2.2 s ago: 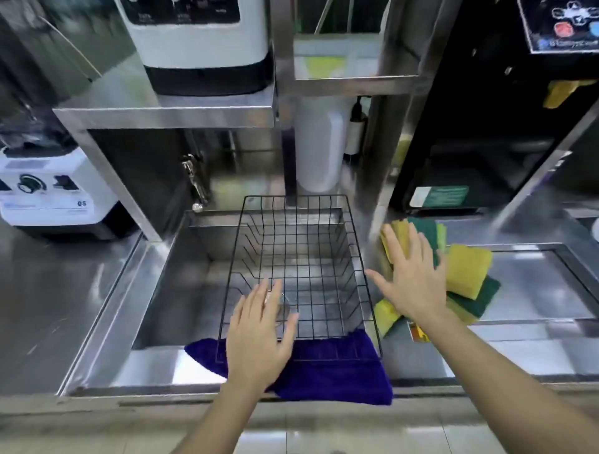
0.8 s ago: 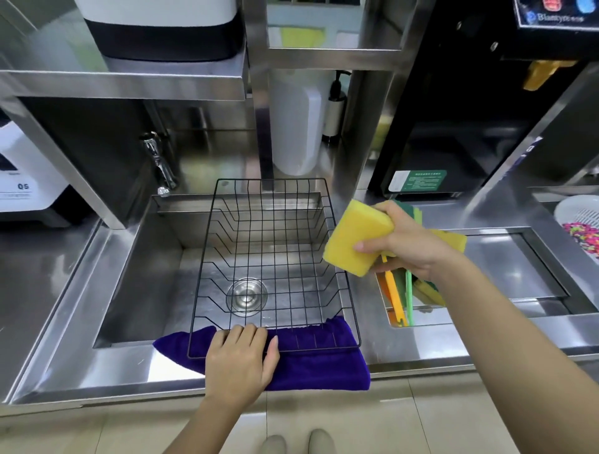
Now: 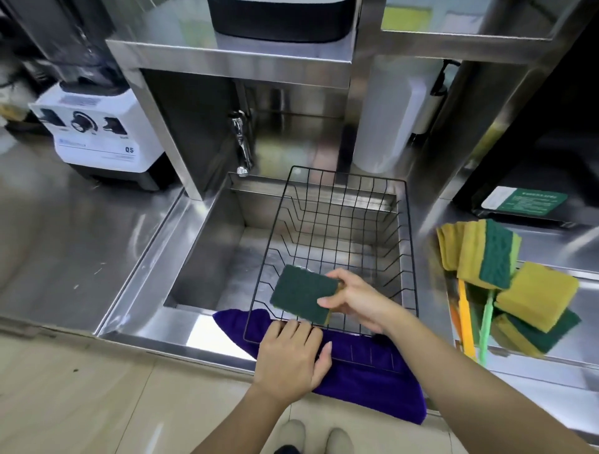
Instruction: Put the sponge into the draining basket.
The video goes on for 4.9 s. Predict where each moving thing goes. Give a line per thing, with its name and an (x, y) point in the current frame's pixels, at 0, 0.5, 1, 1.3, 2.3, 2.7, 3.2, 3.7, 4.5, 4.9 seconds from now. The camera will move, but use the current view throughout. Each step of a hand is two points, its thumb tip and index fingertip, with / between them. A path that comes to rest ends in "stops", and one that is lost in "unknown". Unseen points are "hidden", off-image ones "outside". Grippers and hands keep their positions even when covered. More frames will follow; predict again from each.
dark green and yellow sponge: (304, 294) (307, 306) stops
green and yellow sponge: (487, 254) (487, 254) (487, 254) (492, 247) (314, 259) (310, 266) stops
left hand: (325, 335)/(310, 339) (328, 338)/(316, 328) (325, 333)/(310, 336) (325, 334)/(310, 339) (326, 336)/(311, 340) (328, 339)/(314, 340) (328, 338)/(315, 336) (327, 336)/(316, 336) (328, 336)/(315, 336) (355, 338)/(338, 341)
right hand: (319, 307)/(316, 283) (319, 310)/(314, 297) (447, 224)/(475, 208) (465, 251)/(511, 261) (323, 283)/(326, 242) (310, 271)/(315, 250) (331, 257)/(325, 257) (335, 256)/(325, 258) (358, 250)/(358, 243) (464, 263)/(459, 253)

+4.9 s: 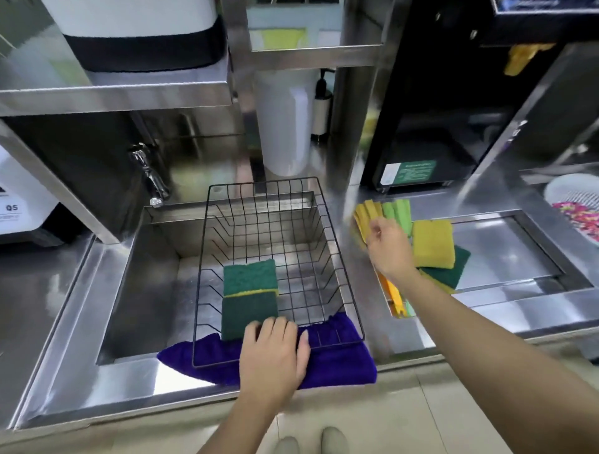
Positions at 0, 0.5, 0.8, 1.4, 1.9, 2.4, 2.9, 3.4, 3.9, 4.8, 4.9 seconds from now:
green and yellow sponge: (433, 243) (428, 239) (435, 203) (289, 209) (256, 234) (247, 246) stops
green and yellow sponge: (447, 270) (447, 270) (447, 270) (447, 270) (447, 270) (447, 270) (447, 270) (447, 270) (442, 258) (438, 224) (425, 203)
left hand: (300, 327)/(288, 335) (343, 331)/(319, 336) (342, 330)/(318, 334) (285, 320)/(271, 334) (287, 321)/(275, 333) (287, 321)/(276, 335) (286, 323)/(276, 336) (286, 321)/(275, 337) (349, 332)/(325, 332) (312, 324)/(291, 330) (291, 321)/(271, 332)
right hand: (372, 232)/(368, 225) (412, 247)/(443, 253) (409, 222)/(437, 217) (282, 217)/(295, 200) (260, 228)/(259, 225) (256, 249)/(252, 244) (255, 251)/(262, 253) (309, 233)/(310, 228) (424, 257)/(454, 256) (425, 224)/(438, 233) (410, 209)/(424, 213)

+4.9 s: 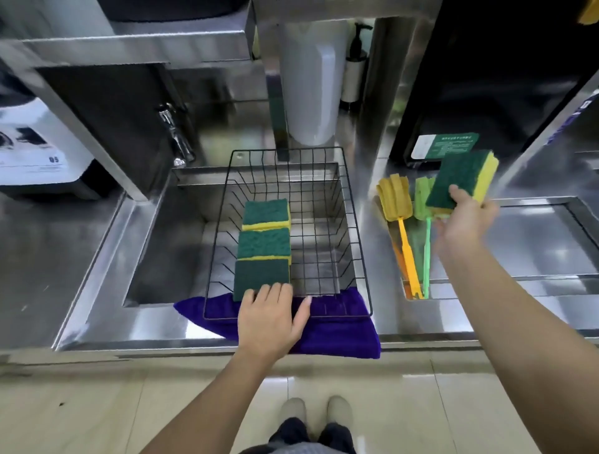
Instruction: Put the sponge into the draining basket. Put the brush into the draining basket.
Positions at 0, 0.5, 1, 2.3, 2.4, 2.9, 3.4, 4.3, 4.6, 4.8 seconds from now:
green and yellow sponge: (462, 180) (309, 172) (282, 177) (275, 186) stops
yellow sponge brush with orange handle: (402, 228) (402, 228) (402, 228) (402, 228) (402, 228) (402, 228) (409, 221) (320, 221) (309, 219) (306, 225)
right hand: (445, 188)/(462, 194) (314, 168)/(328, 163) (287, 165)/(301, 169) (298, 196)/(299, 185) (304, 188)/(309, 174) (394, 198)/(421, 176) (408, 227)/(408, 232) (315, 214)/(318, 234) (302, 215)/(316, 231) (301, 225)/(311, 237)

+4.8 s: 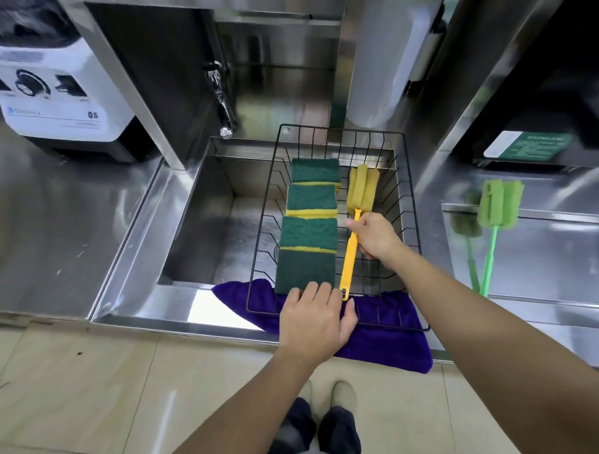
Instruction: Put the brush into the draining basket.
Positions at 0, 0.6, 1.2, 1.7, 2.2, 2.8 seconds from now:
green sponge brush: (494, 234) (494, 234) (494, 234) (496, 241) (504, 167) (381, 210)
left hand: (346, 293)/(328, 303) (346, 293)/(329, 302) (377, 302)/(348, 301) (390, 319)/(368, 303) (393, 322)/(366, 306) (360, 304)/(331, 303)
right hand: (346, 218)/(358, 233) (343, 224)/(355, 244) (460, 214)/(460, 213) (480, 277)/(481, 283) (459, 202)/(462, 210) (368, 239)/(371, 241)

